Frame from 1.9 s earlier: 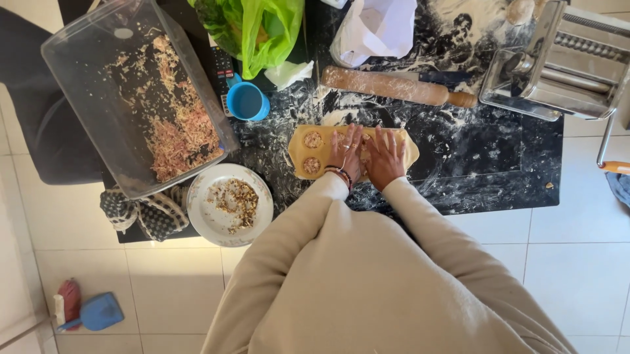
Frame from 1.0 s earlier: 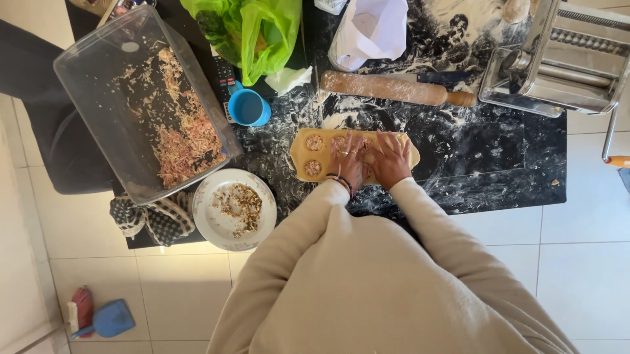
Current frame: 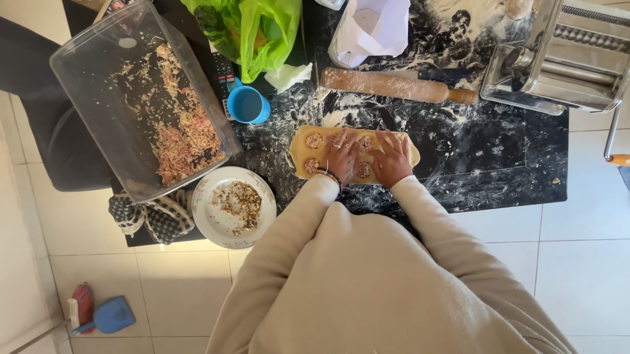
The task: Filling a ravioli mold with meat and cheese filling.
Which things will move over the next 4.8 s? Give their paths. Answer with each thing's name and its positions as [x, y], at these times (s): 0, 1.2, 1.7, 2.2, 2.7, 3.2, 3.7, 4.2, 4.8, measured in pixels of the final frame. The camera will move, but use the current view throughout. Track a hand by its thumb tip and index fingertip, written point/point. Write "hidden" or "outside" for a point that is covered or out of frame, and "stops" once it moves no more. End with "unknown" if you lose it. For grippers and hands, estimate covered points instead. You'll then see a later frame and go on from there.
left hand: [357, 160]/[358, 140] [352, 165]/[366, 139] [356, 163]/[361, 135] [355, 163]/[364, 138] [354, 164]/[363, 139] [356, 167]/[360, 138] [355, 163]/[360, 138] [353, 159]/[347, 133] [205, 182]/[198, 174]
right hand: [374, 160]/[371, 154] [368, 157]/[366, 139] [379, 161]/[370, 154] [370, 163]/[365, 154] [370, 162]/[365, 149] [371, 161]/[366, 142] [374, 158]/[370, 144] [375, 151]/[369, 143] [257, 169]/[252, 142]

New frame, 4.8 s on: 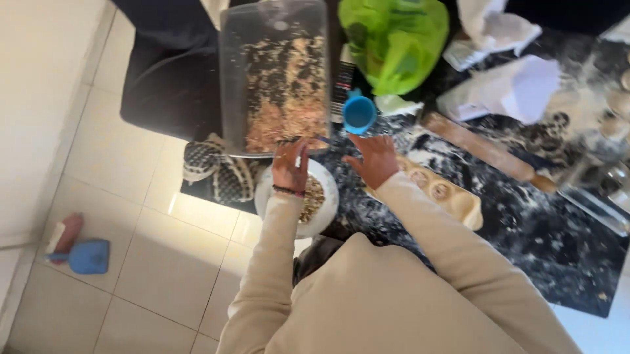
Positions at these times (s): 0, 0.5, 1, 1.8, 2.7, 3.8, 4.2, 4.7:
blue-handled spoon: [319, 139] [306, 147] [255, 129] [261, 146] [262, 146] [278, 134] [285, 130] [305, 133]
left hand: [305, 149]/[305, 139] [229, 155]/[226, 146] [234, 159]/[230, 142] [233, 159]/[227, 141] [221, 161]/[226, 144] [252, 158]/[247, 152] [251, 158]/[247, 153] [257, 157]/[254, 156]
right hand: [346, 159]/[354, 135] [322, 150]/[323, 143] [271, 126]/[275, 126] [272, 134]/[273, 136] [272, 135]/[273, 134] [297, 123]/[295, 121] [306, 118]/[303, 119] [331, 123]/[330, 124]

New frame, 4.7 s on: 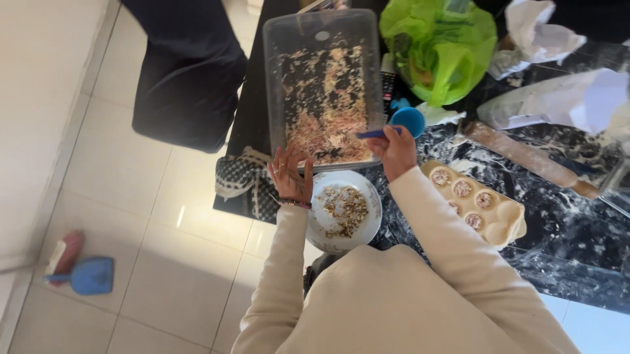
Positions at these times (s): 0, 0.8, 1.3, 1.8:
blue-handled spoon: [366, 136] [493, 208] stops
left hand: [312, 159]/[307, 158] [421, 185]/[417, 176] [426, 190]/[424, 180] [420, 194]/[419, 178]
right hand: [389, 126]/[386, 127] [515, 221]/[514, 221] [503, 216]/[504, 215] [503, 214]/[506, 215]

